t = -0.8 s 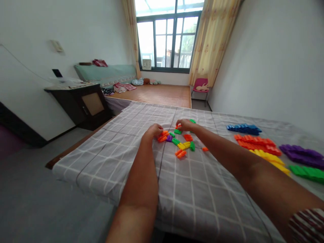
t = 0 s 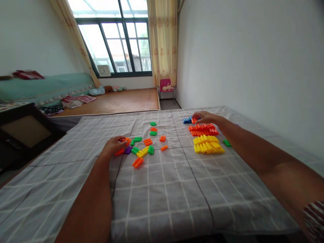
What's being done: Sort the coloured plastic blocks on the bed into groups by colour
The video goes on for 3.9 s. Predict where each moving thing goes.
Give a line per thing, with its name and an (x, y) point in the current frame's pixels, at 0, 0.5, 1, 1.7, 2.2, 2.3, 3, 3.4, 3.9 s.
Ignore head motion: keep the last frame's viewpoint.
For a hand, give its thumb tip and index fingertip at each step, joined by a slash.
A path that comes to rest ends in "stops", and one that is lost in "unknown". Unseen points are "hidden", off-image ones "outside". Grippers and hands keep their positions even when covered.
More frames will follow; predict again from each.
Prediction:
orange block: (194, 120) (190, 127) (191, 127) (191, 127) (191, 127) (191, 127) (191, 127) hidden hidden
orange block: (127, 142) (130, 135) (150, 136) (209, 119) (206, 125) (205, 124) hidden hidden hidden
orange block: (120, 152) (120, 152) (120, 152) (120, 152) (120, 152) (120, 152) (120, 152) (121, 145) (134, 138)
left hand: (127, 143)/(125, 140) (132, 138)/(131, 133) (153, 140)/(152, 134) (147, 138)/(149, 135) (147, 140)/(148, 137) (147, 140)/(148, 137) (125, 145)/(126, 144) (123, 149)/(125, 144) (138, 141)/(138, 131)
right hand: (196, 124)/(193, 120) (194, 128)/(188, 125) (153, 138)/(150, 135) (204, 119)/(204, 117) (202, 126)/(201, 123) (202, 127)/(200, 123) (200, 124)/(197, 120) (153, 142)/(147, 143) (149, 133)/(140, 132)

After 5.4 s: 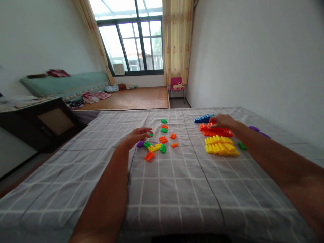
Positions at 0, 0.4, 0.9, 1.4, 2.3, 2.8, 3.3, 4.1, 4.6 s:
orange block: (163, 140) (163, 140) (161, 141) (163, 135) (205, 130) (205, 128) hidden hidden hidden
orange block: (173, 136) (173, 136) (174, 137) (220, 123) (216, 125) (216, 125) hidden hidden hidden
orange block: (165, 127) (165, 127) (165, 127) (165, 127) (165, 127) (165, 127) (165, 126) (144, 136) (154, 136)
orange block: (149, 156) (149, 156) (149, 156) (149, 156) (149, 156) (149, 156) (149, 157) (148, 159) (171, 153)
left hand: (150, 135)/(152, 131) (153, 137)/(155, 133) (159, 144)/(161, 143) (161, 139)/(161, 133) (203, 135)/(201, 131) (202, 131)/(202, 128) (165, 128)/(165, 126) (146, 138)/(147, 134) (157, 142)/(157, 133)
right hand: (209, 128)/(210, 123) (187, 129)/(186, 127) (173, 140)/(172, 139) (222, 124)/(218, 122) (218, 132)/(214, 130) (220, 129)/(214, 127) (225, 126)/(219, 123) (151, 161)/(147, 160) (173, 152)/(167, 149)

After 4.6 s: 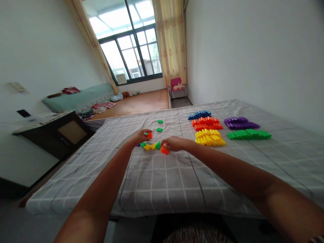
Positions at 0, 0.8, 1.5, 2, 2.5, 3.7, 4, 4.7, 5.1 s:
orange block: (149, 135) (184, 123) (199, 123) hidden hidden hidden hidden hidden hidden
orange block: (165, 149) (211, 119) (211, 122) hidden hidden hidden hidden hidden hidden
left hand: (152, 140)/(152, 133) (184, 127)/(184, 123) (198, 127)/(200, 124) (173, 120)/(174, 119) (151, 134)/(153, 133) (152, 139)/(155, 138) stops
right hand: (165, 148)/(161, 146) (212, 121)/(208, 116) (214, 124)/(210, 123) (213, 117)/(214, 119) (209, 114)/(211, 113) (209, 118)/(209, 115) (211, 118)/(210, 114) (211, 115)/(210, 115) (174, 140)/(172, 138)

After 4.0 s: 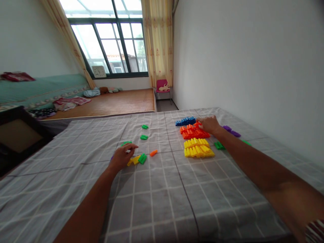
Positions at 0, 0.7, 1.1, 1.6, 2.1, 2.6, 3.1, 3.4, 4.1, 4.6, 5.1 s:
small orange block: (153, 153) (153, 153) (153, 153) (165, 147) (203, 130) hidden hidden hidden hidden hidden hidden
yellow block: (136, 159) (136, 159) (136, 159) (137, 160) (139, 145) (138, 156) (139, 152) (139, 150) (217, 148) (215, 149) (213, 147)
left hand: (134, 150)/(138, 149) (134, 150)/(137, 149) (135, 152)/(139, 150) (136, 165)/(141, 157) (140, 149)/(141, 143) (141, 160)/(147, 155) (138, 155)/(143, 150) (138, 153)/(139, 148) (217, 152)/(218, 146) (215, 152)/(213, 147) (214, 151)/(213, 143)
right hand: (199, 126)/(198, 122) (199, 123)/(198, 123) (162, 152)/(160, 149) (167, 149)/(162, 149) (206, 135)/(201, 133) (206, 129)/(201, 124) (211, 126)/(205, 121) (211, 126)/(205, 121) (219, 122)/(213, 116) (218, 121)/(212, 118) (216, 123)/(210, 120)

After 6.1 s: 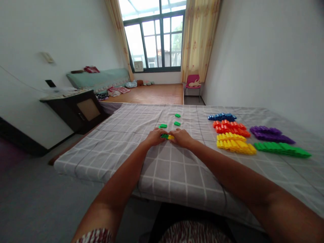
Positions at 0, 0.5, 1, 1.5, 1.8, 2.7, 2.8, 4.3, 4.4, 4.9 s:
yellow block: (171, 137) (207, 130) (251, 140) hidden hidden hidden hidden hidden hidden hidden
green block: (163, 126) (163, 126) (163, 126) (163, 126) (163, 126) (166, 128) (167, 128) (165, 122) (171, 120) (179, 116)
green block: (180, 137) (180, 137) (180, 137) (180, 137) (180, 137) (180, 126) (180, 128) (183, 136) (183, 136) (180, 136)
green block: (177, 124) (177, 124) (177, 124) (177, 124) (177, 124) (176, 125) (177, 127) (187, 132) (183, 130) (184, 129)
left hand: (165, 139)/(168, 135) (166, 138)/(167, 135) (168, 137)/(168, 133) (168, 137)/(170, 133) (162, 128)/(167, 126) (162, 129)/(168, 127) (163, 128)/(167, 126) (171, 123)/(168, 121) (176, 121)/(174, 120) (184, 120)/(184, 116)
right hand: (171, 140)/(170, 135) (206, 132)/(204, 127) (249, 140)/(249, 139) (253, 135)/(250, 135) (205, 135)/(202, 134) (178, 124)/(175, 123) (178, 123)/(176, 125) (187, 133)/(181, 131) (191, 135)/(184, 131) (181, 138)/(177, 135)

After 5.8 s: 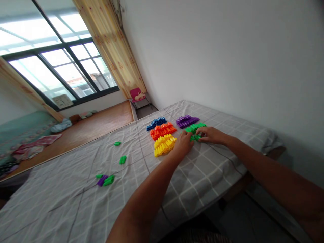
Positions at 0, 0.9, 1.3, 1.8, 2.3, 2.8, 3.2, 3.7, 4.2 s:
left hand: (193, 143)/(193, 136) (128, 144)/(130, 141) (95, 174)/(100, 169) (96, 174)/(101, 169) stops
right hand: (200, 141)/(197, 137) (156, 152)/(157, 151) (150, 126)/(151, 125) (163, 140)/(161, 138) (164, 141)/(163, 140) (173, 135)/(171, 134) (170, 136)/(172, 136) (169, 135)/(173, 133) (172, 134)/(175, 134)

